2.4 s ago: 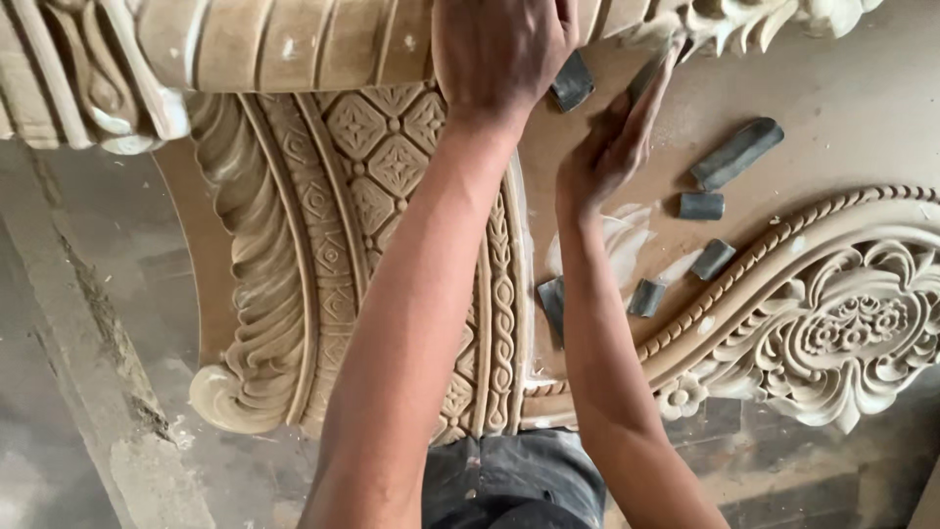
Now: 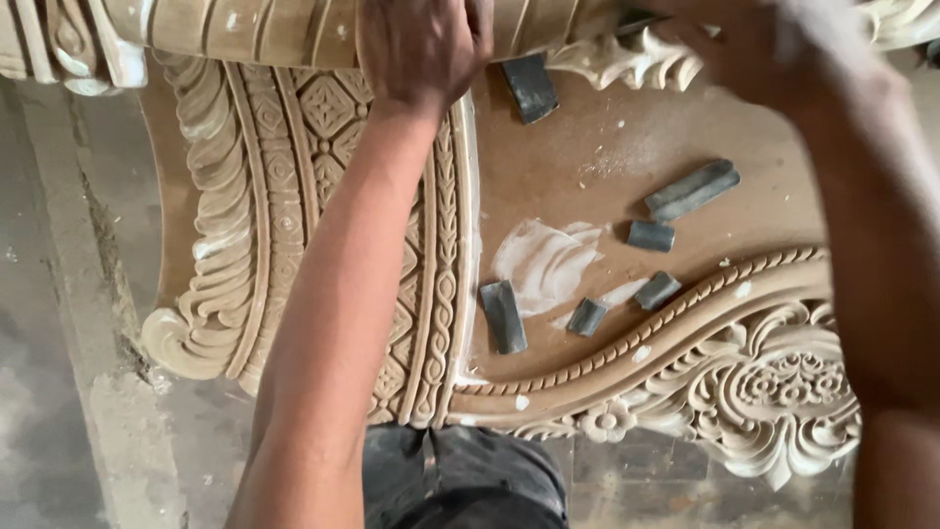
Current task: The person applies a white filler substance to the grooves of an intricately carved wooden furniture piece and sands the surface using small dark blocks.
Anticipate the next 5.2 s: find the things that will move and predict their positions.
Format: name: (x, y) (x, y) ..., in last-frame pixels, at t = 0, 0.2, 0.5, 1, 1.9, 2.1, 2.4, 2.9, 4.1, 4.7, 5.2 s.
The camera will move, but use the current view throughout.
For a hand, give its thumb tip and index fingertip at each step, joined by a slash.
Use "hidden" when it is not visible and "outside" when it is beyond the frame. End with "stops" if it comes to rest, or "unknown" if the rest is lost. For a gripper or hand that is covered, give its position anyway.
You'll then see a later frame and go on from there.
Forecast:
long folded dark sandpaper piece: hidden hidden (675, 227) (672, 347) (632, 375) (609, 356) (549, 302) (530, 287) stops
small folded dark sandpaper piece: (651, 235) (651, 235) (651, 235) (651, 235) (651, 235) (651, 235) (651, 235) (651, 235) (654, 297) (647, 367) (526, 407)
small folded gray sandpaper piece: (656, 291) (656, 291) (656, 291) (656, 291) (656, 291) (656, 291) (656, 291) (633, 291) hidden (647, 295) (647, 295)

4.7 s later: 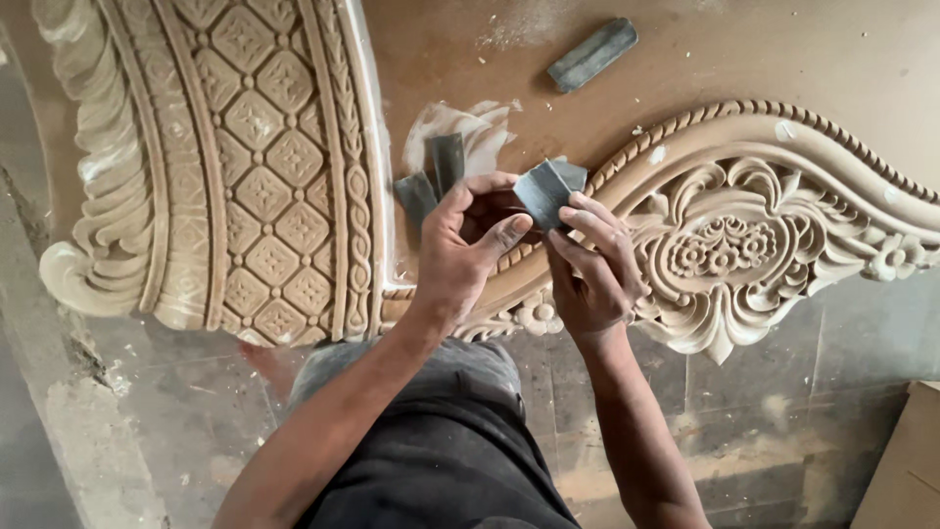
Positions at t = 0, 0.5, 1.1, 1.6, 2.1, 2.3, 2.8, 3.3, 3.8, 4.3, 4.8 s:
small folded dark sandpaper piece: (543, 194) (431, 261) (146, 368) (38, 319) outside outside outside outside outside outside outside
left hand: (523, 217)/(515, 183) (418, 269)/(414, 229) (144, 371)/(131, 342) (29, 324)/(13, 312) outside outside outside outside outside outside outside
right hand: (545, 230)/(555, 235) (458, 259)/(458, 258) (203, 362)/(199, 356) (95, 324)/(90, 295) outside outside outside outside outside outside outside

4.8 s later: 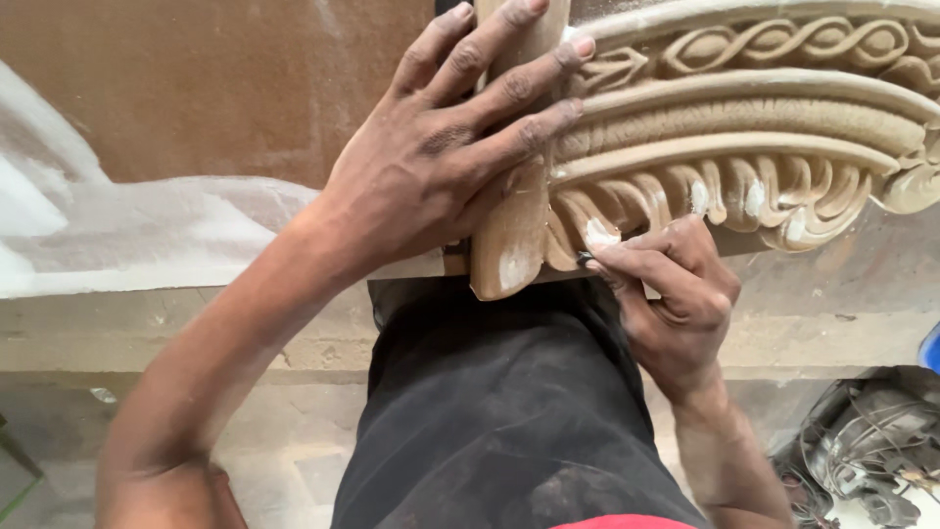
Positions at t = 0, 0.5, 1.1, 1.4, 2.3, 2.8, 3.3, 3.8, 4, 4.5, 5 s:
small folded dark sandpaper piece: (587, 260) (569, 252) (606, 269) (616, 239) (603, 230) (586, 203) (611, 214) (625, 205) (628, 213) (620, 185) (613, 195)
left hand: (524, 170)/(577, 99) (518, 155)/(558, 106) (519, 148)/(557, 102) (526, 154)/(553, 103) (526, 137)/(564, 73) (526, 117)/(552, 64) (512, 121)/(543, 68) (536, 116)/(571, 63) (555, 109)/(571, 54) (545, 111)/(572, 54) (551, 108)/(578, 49)
right hand: (594, 258)/(596, 247) (570, 256)/(578, 248) (594, 266)/(596, 259) (619, 233)/(618, 222) (592, 228)/(598, 216) (603, 204)/(609, 199) (619, 217)/(620, 207) (628, 204)/(643, 201) (628, 202)/(641, 199) (627, 193)/(638, 195) (607, 187)/(610, 177)

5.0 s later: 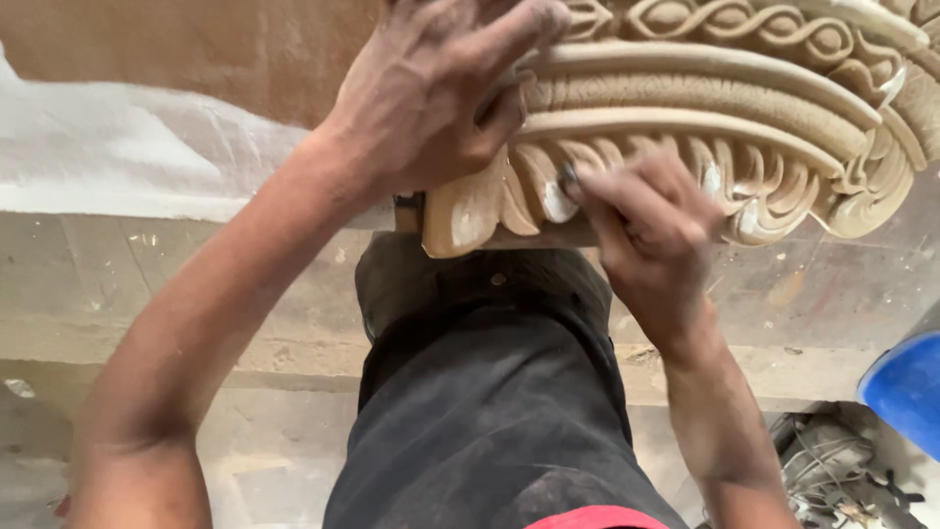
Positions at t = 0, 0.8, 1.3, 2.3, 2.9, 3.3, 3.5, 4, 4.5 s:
small folded dark sandpaper piece: (570, 176) (609, 205) (526, 166) (547, 178) (549, 168) (661, 229) (651, 217) (625, 168) (599, 134)
left hand: (514, 84)/(542, 22) (508, 84)/(546, 16) (514, 88)/(557, 15) (538, 88)/(579, 20) (542, 84)/(583, 15) (524, 80)/(573, 14) (516, 85)/(563, 33) outside outside
right hand: (565, 168)/(568, 157) (600, 205)/(603, 199) (535, 192)/(539, 187) (570, 211)/(566, 208) (552, 192)/(561, 197) (651, 227)/(668, 215) (637, 212)/(657, 198) (627, 166)/(634, 145) (618, 145)/(622, 131)

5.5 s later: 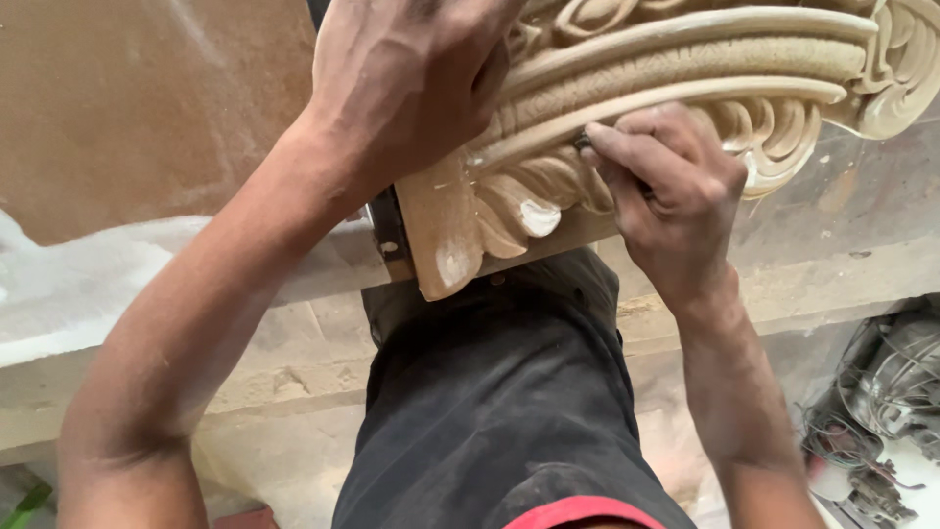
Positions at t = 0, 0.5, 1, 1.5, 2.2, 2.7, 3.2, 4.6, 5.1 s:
small folded dark sandpaper piece: (586, 143) (624, 202) (680, 182) (721, 148) (740, 196) (797, 182) (786, 181) (657, 209) (667, 197)
right hand: (609, 158)/(606, 149) (621, 200)/(622, 191) (686, 170)/(676, 158) (760, 177)/(741, 148) (751, 192)/(755, 180) (828, 182)/(808, 165) (787, 178)/(754, 165) (635, 199)/(648, 186) (652, 188)/(658, 186)

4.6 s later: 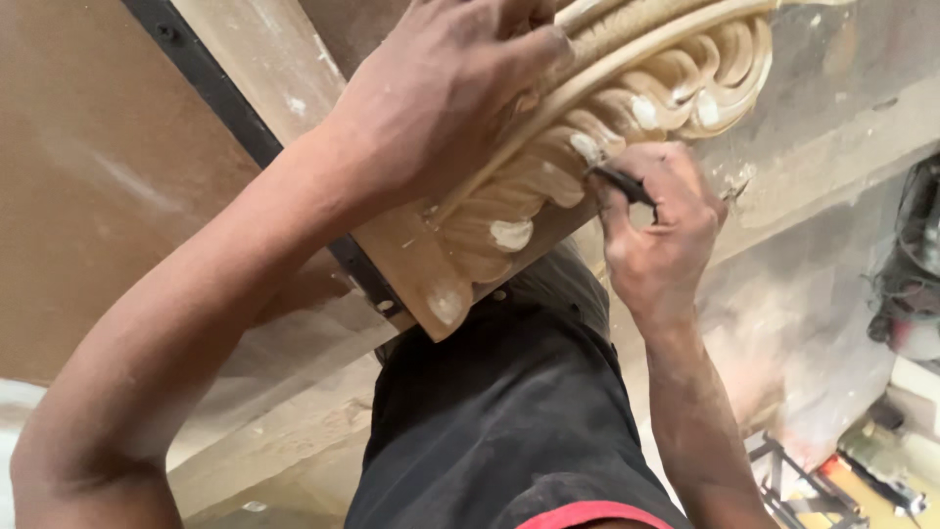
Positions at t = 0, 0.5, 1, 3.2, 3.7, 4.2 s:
small folded dark sandpaper piece: (621, 181) (627, 167) (638, 183) (628, 110) (644, 135) (657, 132)
left hand: (551, 98)/(550, 54) (499, 86)/(525, 11) unknown
right hand: (598, 177)/(605, 162) (610, 162)/(614, 160) (617, 157)/(616, 153) (626, 88)/(620, 92) (615, 112)/(607, 113) (647, 132)/(641, 136)

